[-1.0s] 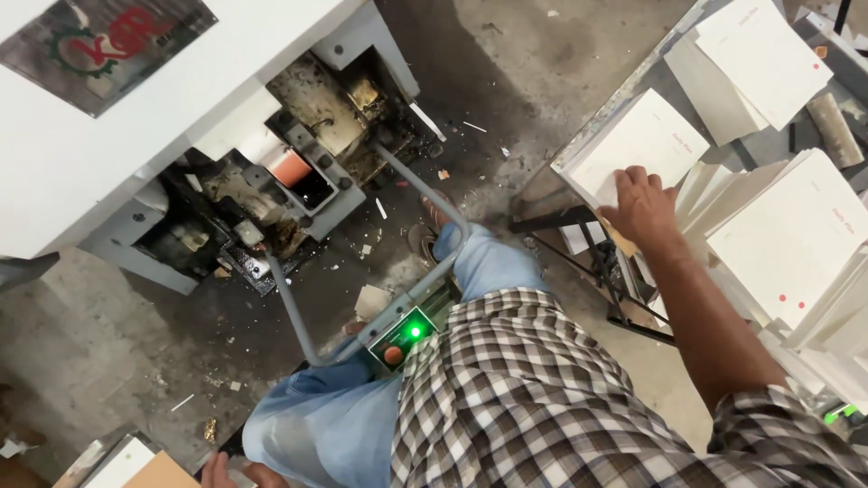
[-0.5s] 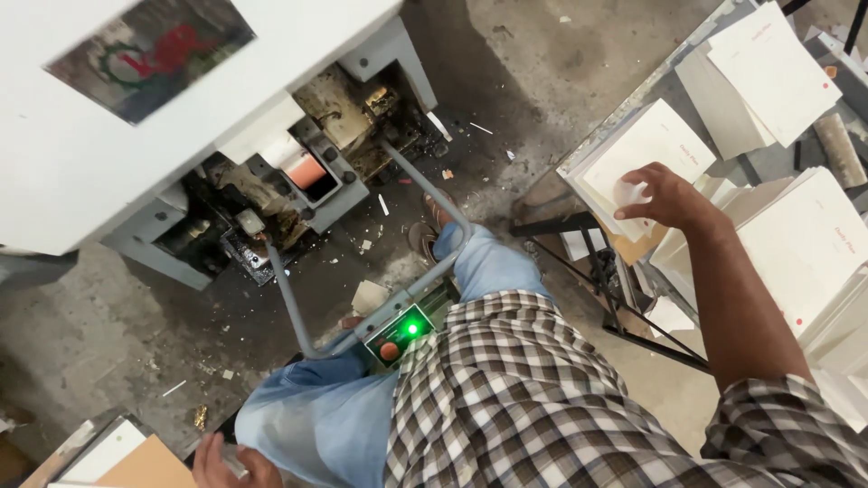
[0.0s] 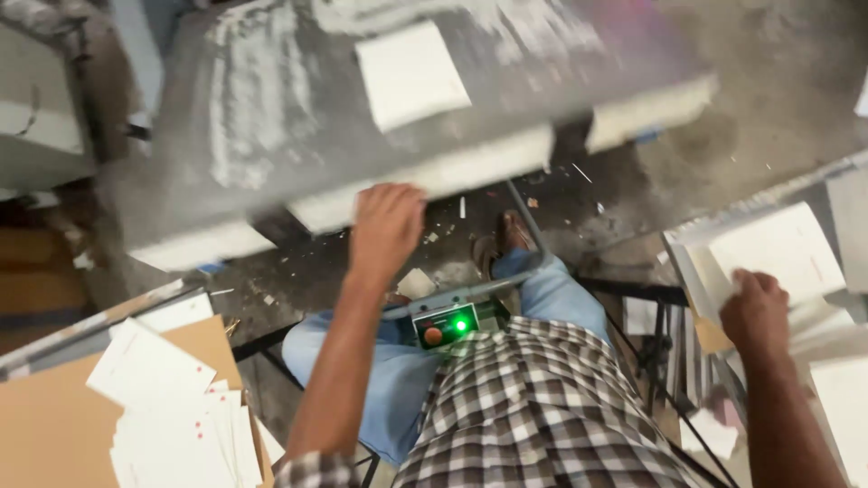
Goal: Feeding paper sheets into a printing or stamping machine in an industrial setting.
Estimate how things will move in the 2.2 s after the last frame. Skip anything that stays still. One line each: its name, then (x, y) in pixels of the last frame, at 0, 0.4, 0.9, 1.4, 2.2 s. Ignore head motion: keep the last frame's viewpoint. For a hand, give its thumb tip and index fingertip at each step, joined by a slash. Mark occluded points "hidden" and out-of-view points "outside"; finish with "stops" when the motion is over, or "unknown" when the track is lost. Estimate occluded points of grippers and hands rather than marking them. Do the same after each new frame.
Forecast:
white printed paper sheet: (412, 75) (427, 155) (302, 212) (151, 472) (164, 476)
white printed paper sheet: (776, 255) (818, 245) (500, 163) (431, 161) (429, 165)
left hand: (419, 206)/(420, 194) (440, 211)/(444, 192) (287, 259)/(306, 232) (196, 479)/(189, 473) (277, 453)/(253, 442)
right hand: (739, 295)/(734, 276) (801, 272)/(804, 267) (541, 211)/(518, 187) (469, 202)/(445, 186) (446, 225)/(440, 182)

